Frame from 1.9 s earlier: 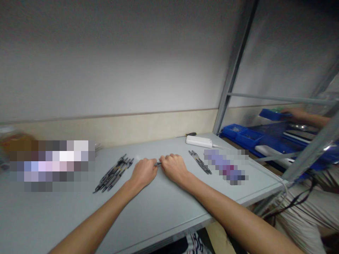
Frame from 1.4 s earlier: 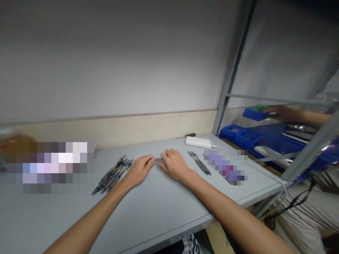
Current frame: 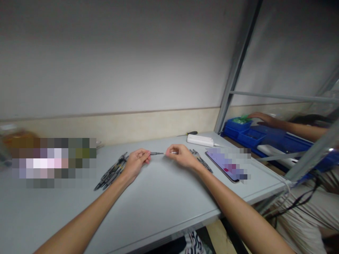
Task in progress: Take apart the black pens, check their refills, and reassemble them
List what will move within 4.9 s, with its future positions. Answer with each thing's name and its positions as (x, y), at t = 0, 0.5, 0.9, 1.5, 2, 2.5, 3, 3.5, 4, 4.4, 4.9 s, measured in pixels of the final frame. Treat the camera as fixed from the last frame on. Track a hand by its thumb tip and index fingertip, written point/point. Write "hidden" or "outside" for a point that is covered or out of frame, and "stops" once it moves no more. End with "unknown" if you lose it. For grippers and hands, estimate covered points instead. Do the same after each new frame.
black click pen: (158, 153) (159, 153) (160, 149) (158, 145) (158, 146) (158, 146) (159, 149) (159, 150) stops
left hand: (152, 152)/(150, 155) (151, 151)/(149, 155) (151, 151)/(150, 154) (141, 145)/(142, 154) (141, 145)/(142, 154) (142, 145)/(143, 154) (147, 148)/(148, 157) (151, 152)/(149, 151) stops
right hand: (166, 154)/(167, 155) (167, 150)/(167, 151) (169, 148)/(171, 146) (176, 144)/(178, 138) (176, 144)/(177, 141) (175, 145)/(177, 142) (170, 150)/(173, 148) (169, 145)/(168, 147) (168, 150)/(168, 148) (168, 150)/(168, 149) (168, 153)/(167, 149)

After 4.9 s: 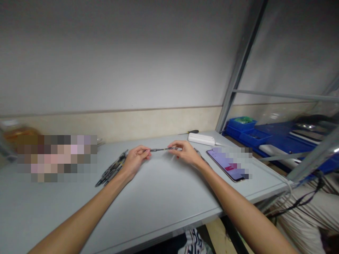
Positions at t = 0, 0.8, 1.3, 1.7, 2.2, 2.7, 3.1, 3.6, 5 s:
black click pen: (162, 150) (163, 153) (166, 151) (181, 146) (185, 147) (186, 147) (189, 143) (186, 149) (192, 153)
left hand: (152, 151)/(150, 151) (154, 157)/(155, 163) (157, 156)/(159, 158) (163, 163)/(163, 157) (163, 165)/(162, 164) (161, 162)/(160, 166) (158, 160)/(158, 164) (157, 160)/(159, 164) (154, 163)/(155, 165)
right hand: (168, 151)/(168, 147) (168, 150)/(168, 155) (171, 147)/(171, 151) (185, 125)/(184, 134) (186, 126)/(189, 135) (186, 126)/(190, 136) (189, 124)/(188, 131) (186, 151)/(186, 154) (193, 153)/(192, 154)

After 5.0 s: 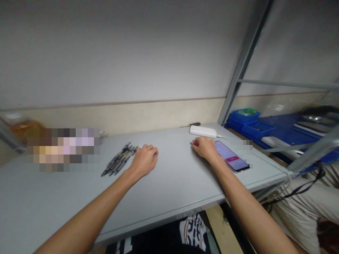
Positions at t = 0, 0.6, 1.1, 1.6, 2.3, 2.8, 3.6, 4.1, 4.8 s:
black click pen: hidden hidden hidden (126, 149) (155, 150) (169, 157) (167, 147) (169, 152) (163, 151)
left hand: (156, 154)/(157, 156) (153, 154)/(155, 155) (154, 155)/(156, 155) (139, 153)/(142, 149) (152, 152)/(158, 153) (167, 156)/(170, 155) (159, 146)/(162, 147) (162, 153)/(164, 151) (161, 153)/(156, 157)
right hand: (194, 145)/(194, 146) (196, 148)/(191, 145) (196, 145)/(194, 142) (190, 145)/(189, 142) (182, 148)/(181, 145) (168, 159)/(170, 159) (176, 148)/(173, 146) (168, 156)/(173, 161) (167, 148)/(168, 150)

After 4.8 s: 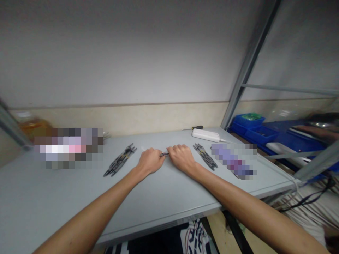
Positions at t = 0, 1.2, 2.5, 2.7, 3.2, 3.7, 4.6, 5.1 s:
black click pen: (165, 154) (167, 148) (166, 143) (166, 144) (165, 143) (162, 142) stops
left hand: (164, 155)/(159, 159) (162, 150)/(163, 150) (155, 142)/(153, 143) (155, 142)/(153, 143) (155, 141)/(153, 143) (148, 138)/(147, 152) stops
right hand: (170, 150)/(170, 152) (172, 147)/(175, 150) (173, 146)/(173, 141) (176, 141)/(175, 149) (175, 142)/(175, 145) (175, 143)/(175, 141) (180, 138)/(181, 137) (179, 139)/(179, 138)

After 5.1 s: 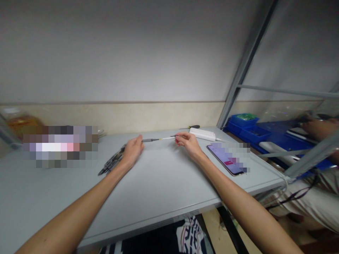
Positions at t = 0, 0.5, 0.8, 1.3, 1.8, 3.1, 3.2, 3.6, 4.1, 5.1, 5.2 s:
black click pen: (159, 139) (160, 142) (161, 142) (165, 143) (162, 142) (164, 144) (164, 144) (164, 143) (164, 145) (167, 142) (166, 142)
left hand: (142, 136)/(142, 148) (146, 138)/(144, 150) (149, 138)/(146, 149) (154, 144)/(150, 146) (152, 142)/(147, 145) (155, 145)/(152, 144) (155, 145)/(152, 143) (154, 142)/(151, 143) (158, 146)/(156, 151) (157, 144)/(159, 147) (157, 144)/(159, 147)
right hand: (176, 138)/(176, 137) (172, 141)/(172, 139) (171, 142)/(171, 142) (174, 137)/(177, 149) (173, 141)/(171, 141) (171, 143)/(172, 146) (171, 142)/(175, 149) (170, 143)/(171, 146) (170, 142)/(172, 148) (173, 137)/(174, 144) (173, 137)/(174, 145)

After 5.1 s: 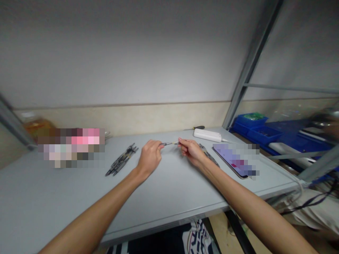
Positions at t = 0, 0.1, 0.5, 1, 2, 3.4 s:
black click pen: (171, 143) (171, 143) (172, 147) (189, 152) (193, 150) (192, 145)
left hand: (162, 145)/(163, 148) (161, 145)/(163, 148) (170, 156)/(169, 154) (168, 158)/(168, 155) (162, 157)/(160, 160) (161, 158)/(161, 161)
right hand: (178, 138)/(179, 145) (177, 138)/(178, 145) (182, 133)/(177, 136) (197, 128)/(196, 140) (201, 128)/(203, 138) (192, 147)/(193, 148)

